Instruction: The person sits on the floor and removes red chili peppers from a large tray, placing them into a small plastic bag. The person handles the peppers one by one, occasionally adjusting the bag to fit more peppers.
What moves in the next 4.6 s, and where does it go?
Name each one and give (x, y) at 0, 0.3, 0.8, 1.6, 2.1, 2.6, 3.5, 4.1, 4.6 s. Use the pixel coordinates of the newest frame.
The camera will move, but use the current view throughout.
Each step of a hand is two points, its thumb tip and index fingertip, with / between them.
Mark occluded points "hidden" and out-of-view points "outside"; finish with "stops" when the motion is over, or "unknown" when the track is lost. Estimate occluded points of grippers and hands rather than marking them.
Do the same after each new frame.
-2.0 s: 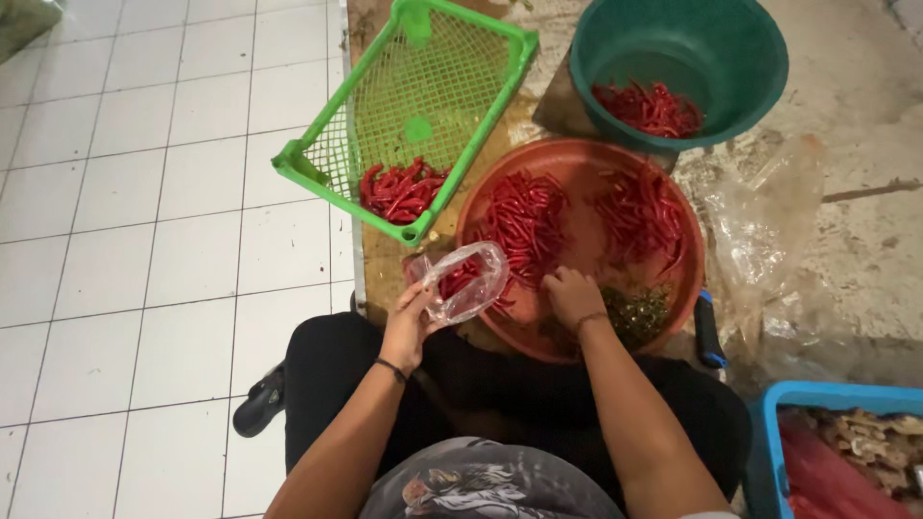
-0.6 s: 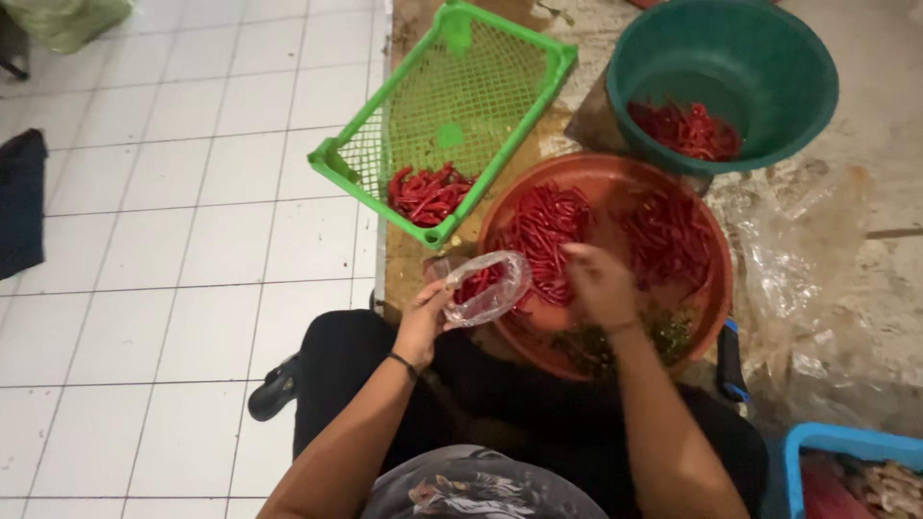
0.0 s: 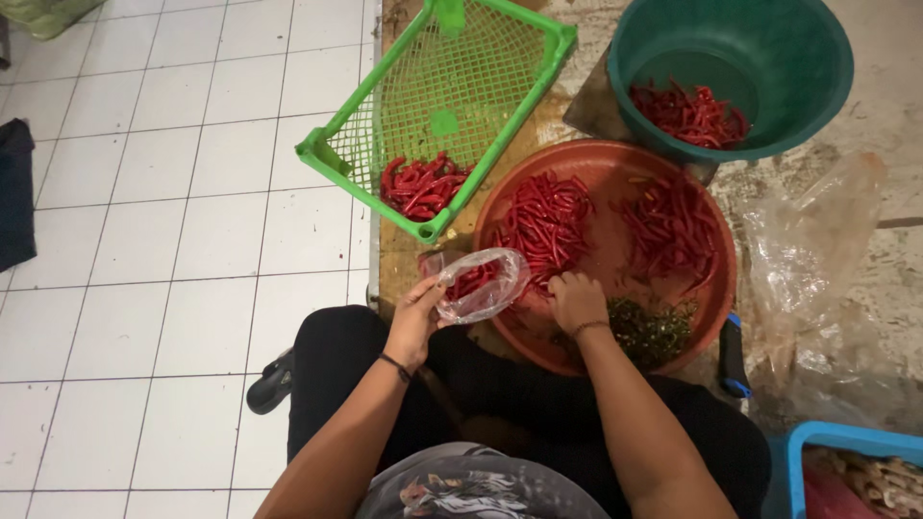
red chili pepper: hidden hidden hidden hidden (554, 275) (534, 263) hidden hidden hidden
red chili pepper: hidden hidden hidden hidden hidden hidden hidden (561, 282) (542, 267)
right hand: (546, 294)/(548, 286) (563, 267)/(558, 264) (563, 266)/(557, 259) (582, 278)/(580, 272) (567, 268)/(564, 261) (550, 270)/(554, 260) (591, 282)/(591, 279) (571, 284)/(569, 277) (556, 274)/(557, 258)

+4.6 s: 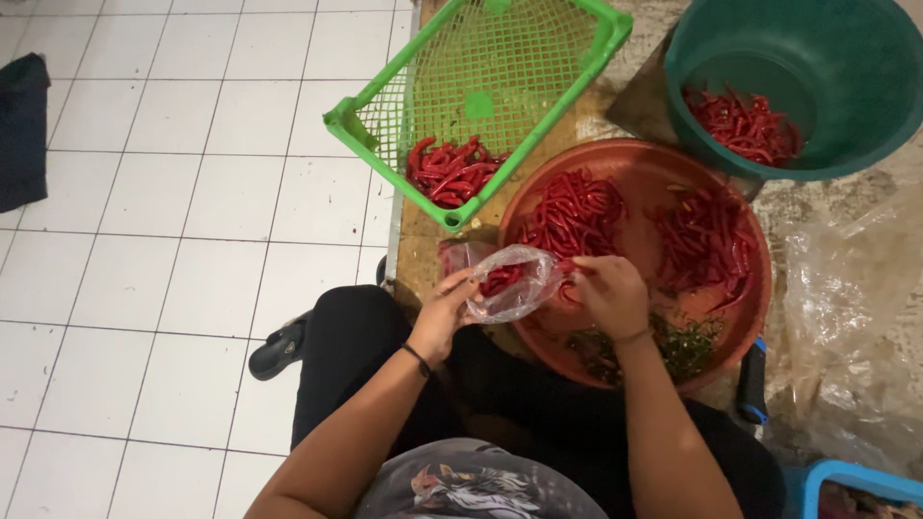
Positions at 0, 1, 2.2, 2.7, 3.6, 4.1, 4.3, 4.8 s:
red chili pepper: (567, 294) (568, 293) (500, 276) hidden hidden hidden hidden hidden
red chili pepper: hidden hidden hidden hidden (528, 327) (577, 301) (543, 280) hidden
left hand: (473, 280)/(481, 271) (464, 280)/(472, 269) (476, 280)/(483, 274) (471, 286)/(478, 271) (524, 328)/(531, 319) (495, 291)/(501, 277) (478, 281)/(476, 259) (488, 241)/(492, 239)
right hand: (577, 275)/(580, 260) (569, 295)/(572, 289) (513, 285)/(511, 266) (577, 284)/(573, 277) (547, 340)/(541, 324) (611, 313)/(607, 304) (577, 283)/(574, 273) (523, 314)/(522, 297)

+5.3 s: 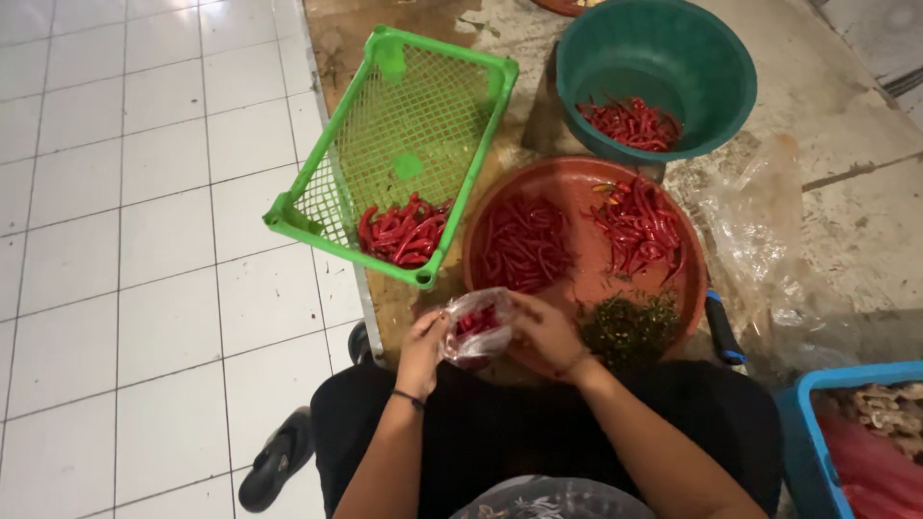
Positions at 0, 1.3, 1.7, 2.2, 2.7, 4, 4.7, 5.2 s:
small clear plastic bag: (477, 326) (496, 314) (493, 311) (498, 320) (500, 327) (500, 315) (499, 316) (505, 323)
red chili pepper: hidden (531, 302) (497, 307) hidden hidden hidden hidden hidden
red chili pepper: hidden hidden hidden hidden hidden (593, 255) (502, 311) hidden
left hand: (446, 315)/(450, 309) (466, 302)/(474, 296) (467, 302)/(476, 293) (465, 313)/(472, 303) (467, 320)/(476, 314) (469, 306)/(478, 297) (473, 306)/(481, 299) (474, 315)/(483, 307)
right hand: (511, 315)/(505, 288) (551, 300)/(545, 294) (523, 314)/(508, 305) (572, 278)/(571, 270) (535, 266)/(538, 256) (587, 276)/(589, 262) (526, 324)/(511, 305) (570, 270)/(571, 260)

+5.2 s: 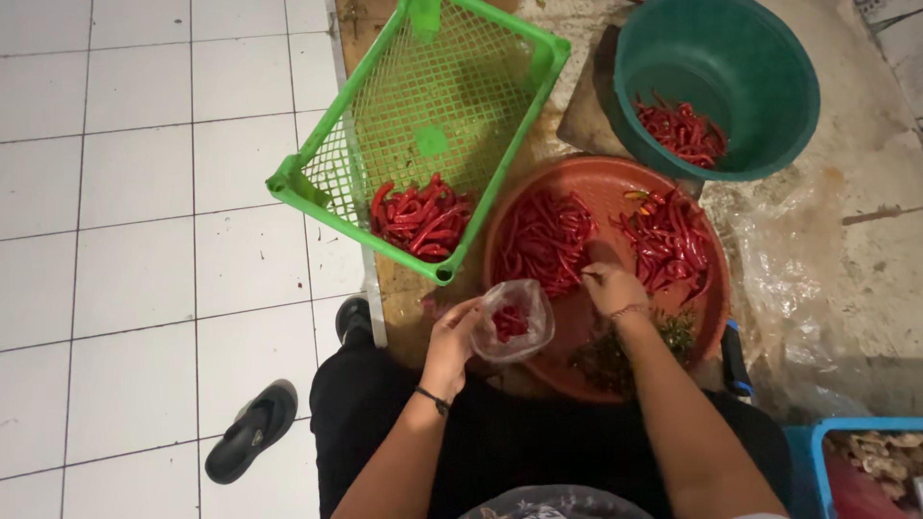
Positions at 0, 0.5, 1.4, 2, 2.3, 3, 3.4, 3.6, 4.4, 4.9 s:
red chili pepper: hidden (577, 274) (517, 308) hidden hidden hidden hidden hidden hidden hidden
red chili pepper: hidden hidden hidden hidden (590, 279) (590, 278) (525, 311) (520, 311) hidden hidden
right hand: (579, 272)/(581, 262) (586, 269)/(574, 270) (538, 311)/(528, 301) (599, 272)/(599, 262) (590, 274)/(593, 267) (603, 280)/(602, 273) (552, 313)/(548, 301) (539, 315)/(534, 302) (615, 262)/(615, 257) (607, 254)/(609, 248)

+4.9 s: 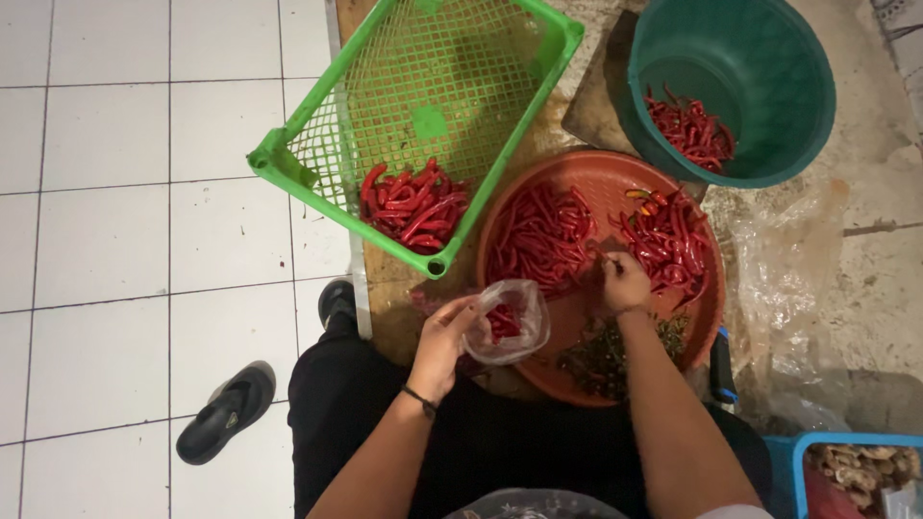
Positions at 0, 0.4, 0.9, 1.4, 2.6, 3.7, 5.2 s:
small clear plastic bag: (505, 321) (504, 324) (497, 325) (498, 318) (525, 326) stops
red chili pepper: (594, 254) (585, 274) (502, 306) hidden hidden hidden hidden
red chili pepper: hidden hidden hidden hidden (522, 286) (475, 296) hidden
left hand: (471, 309)/(482, 302) (473, 301)/(483, 293) (481, 300)/(479, 280) (459, 299)/(461, 280) (522, 342)/(523, 318) (465, 298)/(467, 288) (443, 286)/(442, 273)
right hand: (602, 251)/(604, 244) (598, 270)/(590, 272) (520, 309)/(515, 298) (537, 300)/(527, 267) (547, 282)/(541, 274) (521, 310)/(519, 301) (535, 284)/(528, 277)

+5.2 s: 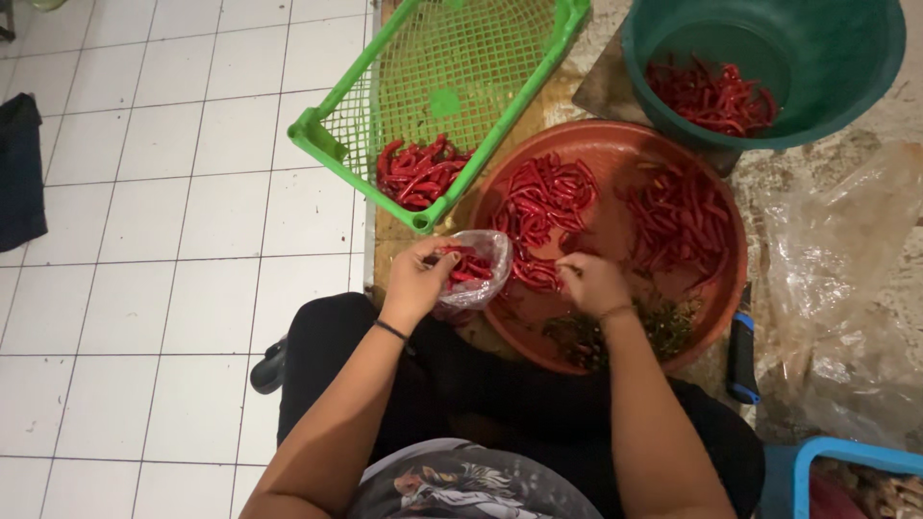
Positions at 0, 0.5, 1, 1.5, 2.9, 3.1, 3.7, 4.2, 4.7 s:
red chili pepper: (460, 254) (478, 267) hidden hidden hidden hidden hidden hidden hidden
red chili pepper: hidden hidden (535, 257) (513, 270) (482, 264) (482, 264) hidden hidden hidden
left hand: (456, 256)/(458, 245) (468, 287)/(471, 270) (490, 285)/(491, 248) (497, 283)/(501, 269) (446, 266)/(437, 241) (447, 272)/(429, 244) (446, 262)/(448, 257) (442, 254)/(439, 240) (446, 267)/(436, 242)
right hand: (562, 269)/(558, 263) (544, 286)/(541, 281) (556, 259)/(548, 262) (553, 253)/(531, 259) (551, 287)/(550, 283) (555, 260)/(556, 251) (517, 257)/(527, 236) (548, 250)/(548, 228) (565, 285)/(578, 285)

